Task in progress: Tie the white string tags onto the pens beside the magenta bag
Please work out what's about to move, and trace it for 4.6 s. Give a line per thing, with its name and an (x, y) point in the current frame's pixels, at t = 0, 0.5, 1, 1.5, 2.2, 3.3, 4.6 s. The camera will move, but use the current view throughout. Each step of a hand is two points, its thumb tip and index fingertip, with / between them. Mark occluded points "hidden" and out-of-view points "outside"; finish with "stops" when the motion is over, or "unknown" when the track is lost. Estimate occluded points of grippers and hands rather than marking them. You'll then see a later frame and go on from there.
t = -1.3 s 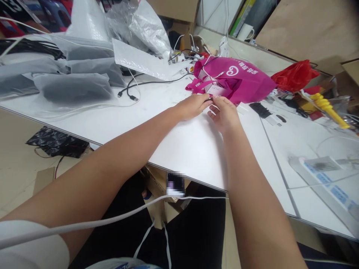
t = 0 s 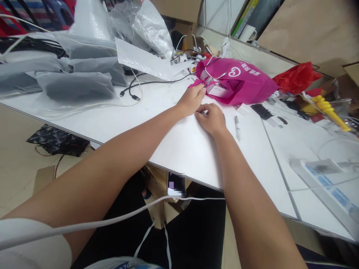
grey pen: (203, 111) (202, 110) (224, 96) (224, 96) (229, 94) (215, 99) (216, 98)
left hand: (206, 87)/(202, 98) (206, 88)/(201, 98) (214, 100)/(207, 108) (212, 104)/(209, 110) (212, 104)/(210, 111) (213, 103)/(214, 108) (216, 101)/(214, 106)
right hand: (196, 114)/(196, 113) (196, 112)/(198, 113) (228, 86)/(224, 97) (236, 84)/(227, 92) (241, 82)/(230, 90) (220, 83)/(215, 96) (220, 88)/(219, 101)

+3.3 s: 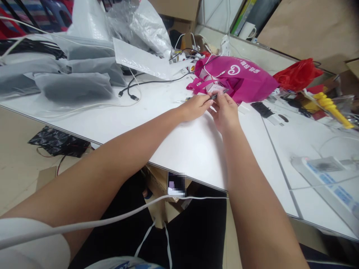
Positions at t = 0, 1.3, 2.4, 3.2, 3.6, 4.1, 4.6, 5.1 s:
grey pen: (214, 97) (215, 96) (214, 99) (213, 98) (213, 99) (213, 99) (214, 100) (220, 91)
right hand: (219, 82)/(215, 94) (219, 86)/(219, 99) (216, 86)/(215, 100) (214, 88)/(216, 102) (214, 88)/(216, 103) (213, 87)/(216, 103) (213, 88)/(215, 104) (216, 84)/(218, 96)

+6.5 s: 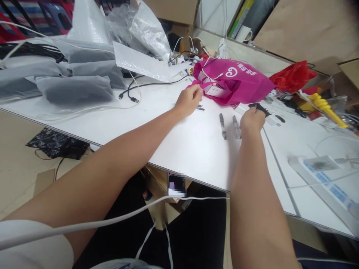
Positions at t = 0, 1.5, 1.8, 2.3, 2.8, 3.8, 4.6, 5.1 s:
grey pen: hidden (193, 105) (193, 106) (193, 107) (193, 106) (194, 108) (200, 105) hidden
thin pen refill: (201, 109) (201, 109) (202, 111) (203, 112) (205, 110) (205, 111) (208, 106) (212, 99)
left hand: (203, 90)/(201, 98) (193, 112)/(195, 109) (194, 112)/(195, 110) (194, 112)/(196, 111) (193, 112)/(196, 110) (196, 113)/(196, 113) (205, 106)/(203, 110) (209, 99)/(207, 105)

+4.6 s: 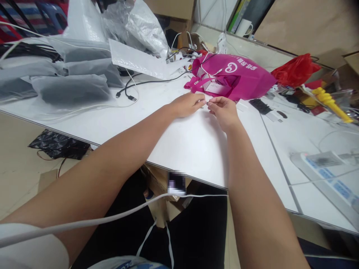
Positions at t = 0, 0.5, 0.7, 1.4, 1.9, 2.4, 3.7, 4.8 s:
grey pen: (199, 102) hidden hidden hidden (193, 111) hidden hidden (209, 98)
thin pen refill: (207, 102) (211, 96) (211, 95) hidden hidden hidden hidden hidden
left hand: (204, 103)/(202, 108) (208, 96)/(206, 102) (211, 93)/(208, 100) (214, 80)/(202, 99) (204, 81)/(198, 94) (196, 103)/(196, 104) (205, 106)/(203, 106) (211, 100)/(206, 109)
right hand: (205, 104)/(211, 102) (208, 92)/(212, 96) (209, 89)/(210, 91) (204, 92)/(205, 97) (204, 108)/(203, 103) (202, 109)/(197, 109) (204, 101)/(208, 103) (209, 89)/(213, 100)

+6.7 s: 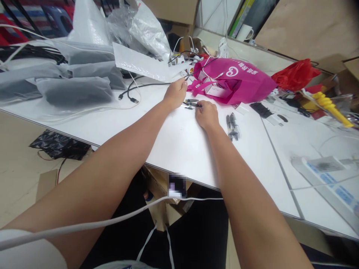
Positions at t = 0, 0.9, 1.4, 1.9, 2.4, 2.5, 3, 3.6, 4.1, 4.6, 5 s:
grey pen: (195, 105) (214, 101) (221, 96) (221, 96) (224, 94) (224, 94) (224, 93) (221, 92) (215, 94) (212, 96) (212, 97)
left hand: (186, 82)/(188, 90) (201, 93)/(199, 99) (208, 100)/(206, 106) (207, 100)/(206, 107) (207, 100)/(205, 107) (207, 100)/(205, 107) (206, 101)/(204, 108) (206, 101)/(207, 106) (207, 101)/(207, 106) (209, 102)/(206, 109) (207, 103)/(206, 109)
right hand: (198, 109)/(194, 105) (218, 94)/(220, 97) (230, 87)/(228, 91) (229, 85)/(225, 92) (230, 83)/(228, 90) (229, 83)/(228, 91) (230, 82)/(226, 89) (222, 83)/(222, 89) (215, 85)/(215, 96) (211, 89)/(212, 100) (210, 90)/(213, 102)

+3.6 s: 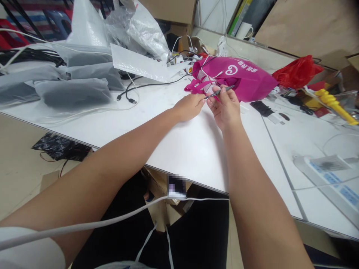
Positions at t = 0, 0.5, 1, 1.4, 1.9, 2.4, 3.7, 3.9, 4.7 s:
grey pen: (220, 91) (213, 93) (211, 96) (211, 96) stops
right hand: (220, 82)/(221, 88) (213, 84)/(214, 95) (209, 88)/(211, 100) (208, 89)/(212, 101) (205, 91)/(209, 102) (210, 88)/(210, 102) (206, 88)/(210, 101) (206, 89)/(210, 101) (209, 86)/(211, 101)

